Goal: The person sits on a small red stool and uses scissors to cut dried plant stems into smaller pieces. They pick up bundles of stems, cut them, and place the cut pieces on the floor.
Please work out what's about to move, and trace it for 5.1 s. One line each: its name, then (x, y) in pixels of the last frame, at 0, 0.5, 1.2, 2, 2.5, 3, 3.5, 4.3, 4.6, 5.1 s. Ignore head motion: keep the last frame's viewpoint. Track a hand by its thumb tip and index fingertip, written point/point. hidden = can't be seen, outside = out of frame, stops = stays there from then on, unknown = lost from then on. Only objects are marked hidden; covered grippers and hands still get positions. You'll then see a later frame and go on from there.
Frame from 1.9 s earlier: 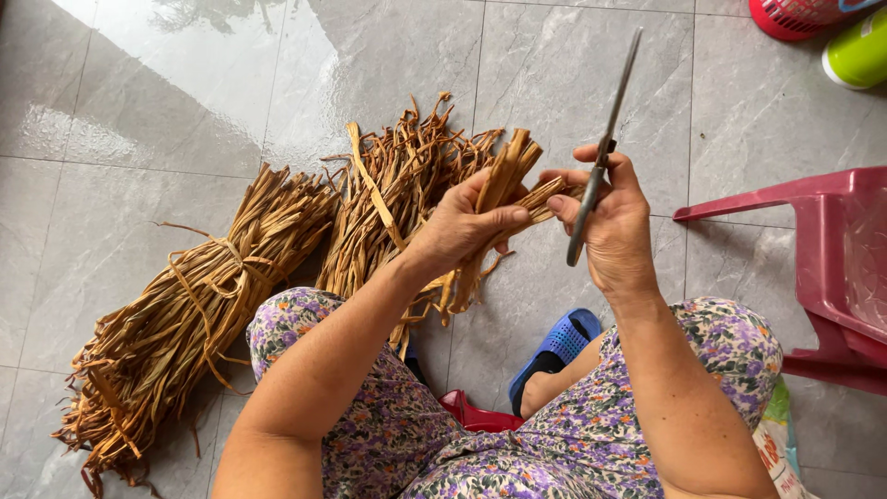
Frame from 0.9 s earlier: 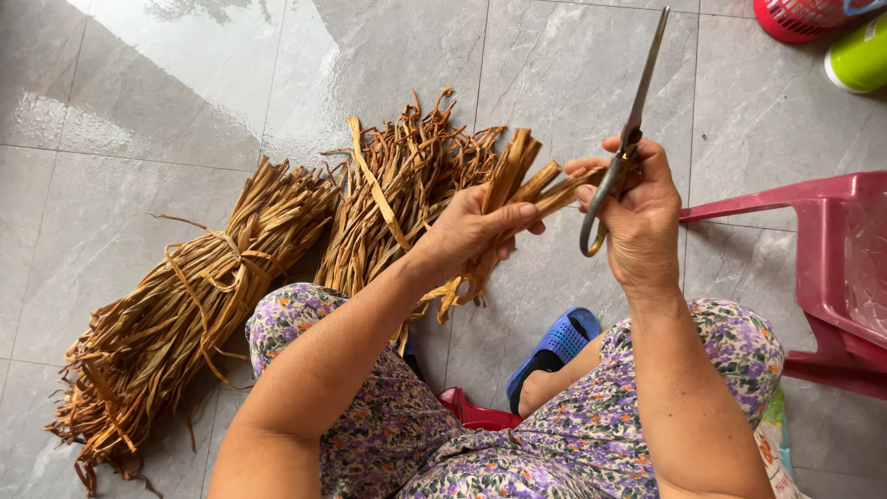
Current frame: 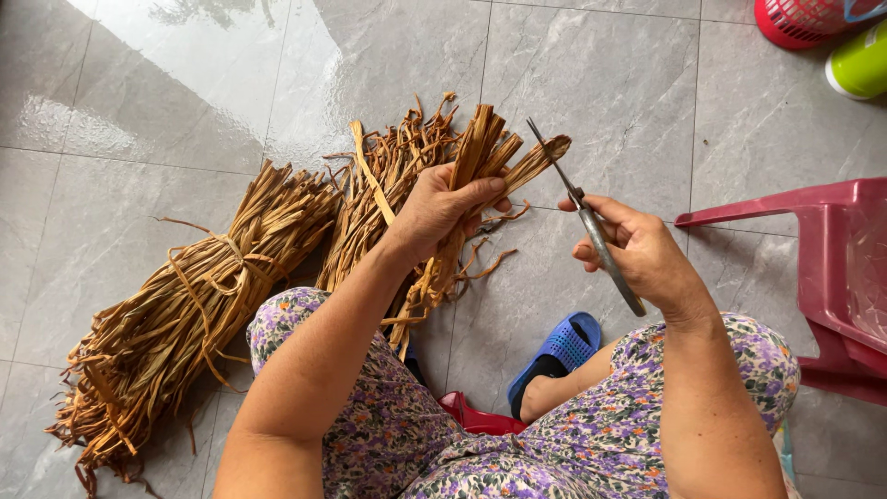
metal scissors: (579, 202) (576, 199) (546, 168) (583, 250) (667, 191) (543, 190) (605, 165) (568, 230) (554, 229) (562, 231)
bunch of dried stems: (464, 201) (459, 194) (511, 163) (509, 209) (392, 210) (517, 231) (541, 233) (437, 203) (443, 212) (437, 205)
left hand: (499, 181)/(503, 181) (495, 172)/(499, 171) (541, 144)/(546, 139) (426, 100)/(442, 87) (403, 106)/(427, 108) (527, 239)/(509, 223) (544, 295)/(538, 264) (445, 164)/(459, 198) (464, 177)/(496, 203) (454, 171)/(457, 207)
right hand: (569, 251)/(563, 205) (572, 246)/(564, 209) (498, 217)/(511, 183) (527, 227)/(543, 196) (642, 199)/(636, 171) (510, 219)/(526, 184) (541, 208)/(568, 179) (546, 285)/(571, 216) (535, 279)/(555, 214) (540, 276)/(548, 220)

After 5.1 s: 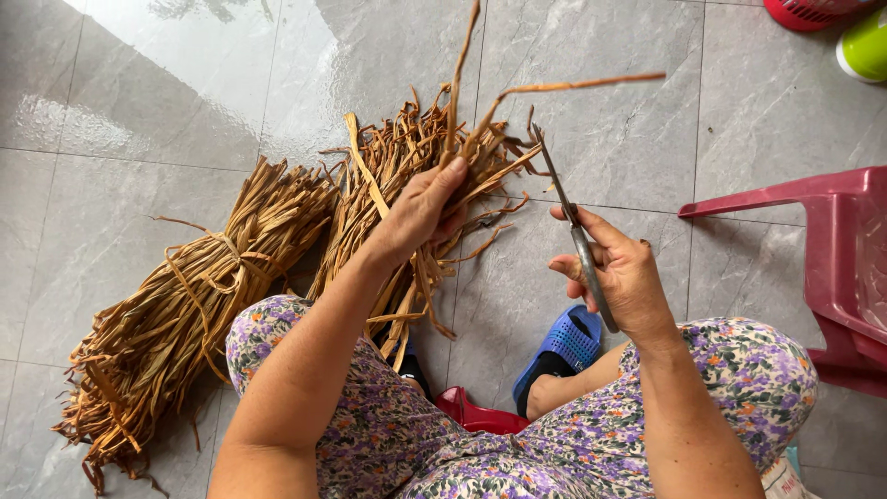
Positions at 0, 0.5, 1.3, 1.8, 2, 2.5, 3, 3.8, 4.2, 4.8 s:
metal scissors: (571, 219) (560, 222) (555, 219) (557, 218) (525, 241) (538, 233) (508, 246) (535, 223) (520, 219) (552, 215)
bunch of dried stems: (443, 194) (434, 193) (405, 189) (390, 175) (388, 175) (403, 189) (388, 176) (391, 176) (405, 193) (396, 187)
left hand: (460, 159)/(464, 196) (466, 180)/(470, 201) (426, 168)/(457, 187) (405, 148)/(440, 164) (401, 146)/(438, 159) (429, 162)/(464, 184) (402, 144)/(440, 162) (403, 147)/(442, 165) (422, 166)/(460, 192) (414, 155)/(451, 178)
right hand: (549, 266)/(557, 208) (531, 270)/(543, 212) (565, 237)/(532, 218) (558, 236)/(530, 231) (535, 254)/(501, 250) (540, 242)/(509, 242) (528, 251)/(486, 263) (544, 234)/(507, 242) (548, 225)/(497, 232) (543, 227)/(526, 229)

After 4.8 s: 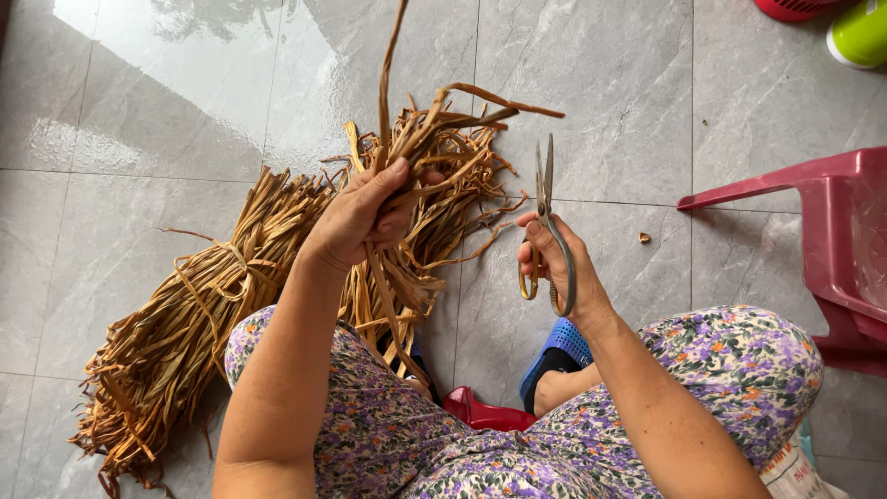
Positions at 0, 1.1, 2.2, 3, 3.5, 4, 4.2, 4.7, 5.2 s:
metal scissors: (543, 212) (585, 205) (593, 204) (511, 224) (479, 231) (653, 86) (789, 50) (791, 31) (773, 3)
bunch of dried stems: (384, 194) (423, 226) (427, 229) (404, 187) (438, 183) (591, 180) (667, 160) (585, 153) (630, 160)
left hand: (399, 161)/(438, 181) (460, 227)/(466, 223) (461, 233)/(461, 227) (400, 148)/(426, 167) (408, 124)/(434, 143) (587, 270)/(595, 236) (619, 257)/(630, 236) (587, 190)/(577, 194) (629, 198)/(613, 188)
right hand: (534, 224)/(519, 227) (570, 236)/(561, 210) (578, 227)/(568, 217) (475, 268)/(491, 222) (449, 247)/(463, 204) (576, 126)/(617, 103) (702, 68)/(744, 50) (746, 67)/(771, 49) (726, 36)/(751, 18)

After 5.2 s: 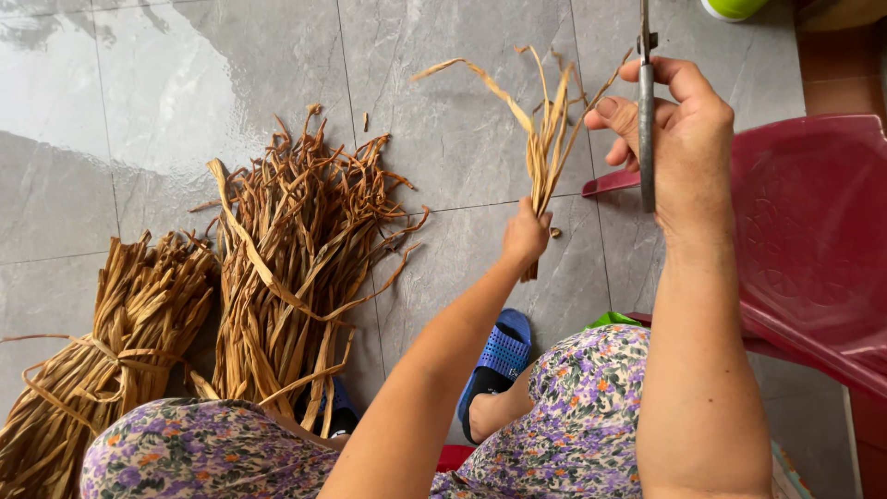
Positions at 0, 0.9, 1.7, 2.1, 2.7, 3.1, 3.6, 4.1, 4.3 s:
metal scissors: (646, 62) (586, 75) (343, 198) (334, 201) (333, 208) (343, 201) (336, 190) (348, 180) (347, 172)
bunch of dried stems: (541, 187) (437, 412) stops
bunch of wide flat dried stems: hidden hidden (236, 254) (244, 318) (320, 364) (327, 381) (335, 366) (185, 355) (66, 346)
left hand: (548, 217)/(532, 206) (309, 251)/(302, 235) (245, 303)/(206, 297) (244, 369)/(231, 364) (304, 406)/(310, 404) (305, 467)/(313, 455) (299, 439)/(300, 424) (199, 394)/(208, 383) (64, 325)/(94, 308)
right hand: (602, 101)/(626, 75) (553, 110)/(574, 77) (321, 207)/(314, 188) (316, 224)/(301, 184) (320, 235)/(300, 198) (338, 228)/(323, 194) (342, 222)/(331, 183) (346, 220)/(345, 179) (337, 220)/(341, 171)

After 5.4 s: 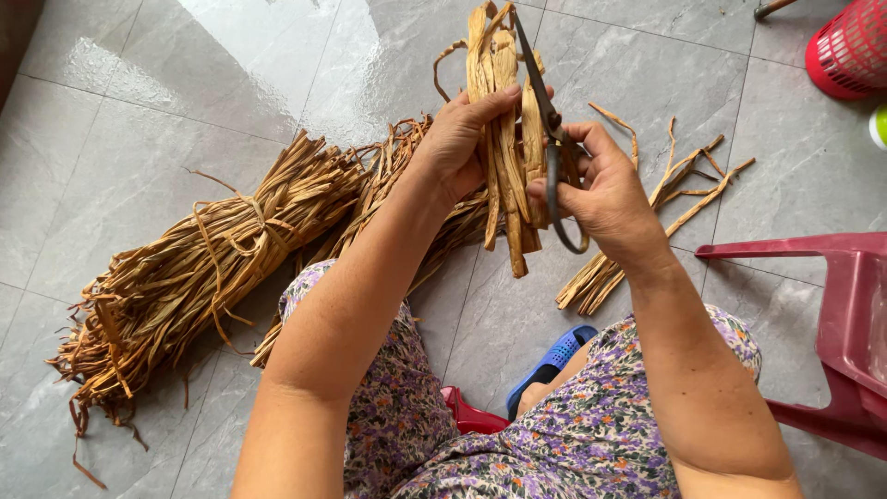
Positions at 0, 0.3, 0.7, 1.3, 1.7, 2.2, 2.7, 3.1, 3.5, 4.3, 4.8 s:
metal scissors: (550, 125) (542, 140) (557, 130) (540, 141) (545, 148) (522, 155) (534, 155) (534, 159) (537, 162) (615, 134) (555, 153)
bunch of wide flat dried stems: (502, 125) (499, 127) (509, 137) (499, 138) (489, 129) (484, 125) (483, 125) (478, 126) (474, 138) (485, 94) (508, 162)
left hand: (515, 85)/(533, 82) (507, 93)/(530, 91) (524, 119)/(523, 113) (515, 107)/(510, 94) (487, 85)/(490, 83) (486, 99)/(499, 82) (462, 69)/(474, 87) (455, 84)/(455, 92) (473, 119)/(477, 132) (412, 108)/(424, 119) (525, 190)/(521, 167)
right hand: (535, 184)/(548, 137) (532, 198)/(540, 152) (539, 180)/(556, 139) (525, 192)/(539, 157) (533, 202)/(541, 163) (512, 207)/(520, 170) (526, 202)/(531, 168) (527, 204)/(534, 173) (530, 206)/(535, 176) (585, 160)/(600, 144) (538, 189)/(550, 167)

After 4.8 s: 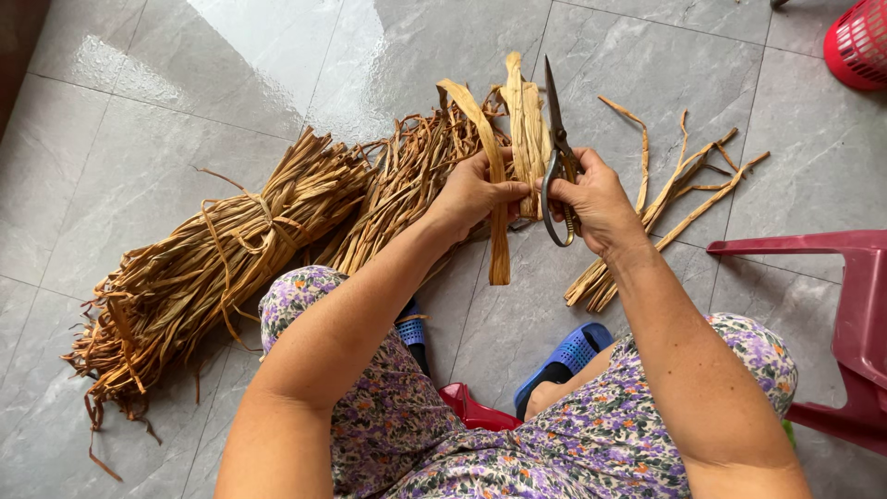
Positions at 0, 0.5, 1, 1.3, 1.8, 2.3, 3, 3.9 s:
metal scissors: (559, 143) (529, 160) (520, 155) (505, 190) (482, 285) (547, 247) (636, 166) (585, 204)
bunch of wide flat dried stems: (510, 152) (494, 156) (495, 151) (481, 167) (410, 164) (404, 117) (462, 157) (439, 153)
left hand: (527, 182)/(524, 157) (482, 117)/(511, 129) (502, 129)/(515, 146) (492, 93)/(494, 110) (365, 32)/(379, 32) (426, 58)/(453, 56) (500, 155)/(500, 173) (464, 146)/(490, 149)
right hand: (541, 180)/(554, 157) (512, 201)/(526, 174) (500, 196)/(517, 175) (494, 230)/(506, 200) (493, 316)/(494, 287) (543, 274)/(539, 229) (621, 214)/(617, 162) (592, 227)/(565, 207)

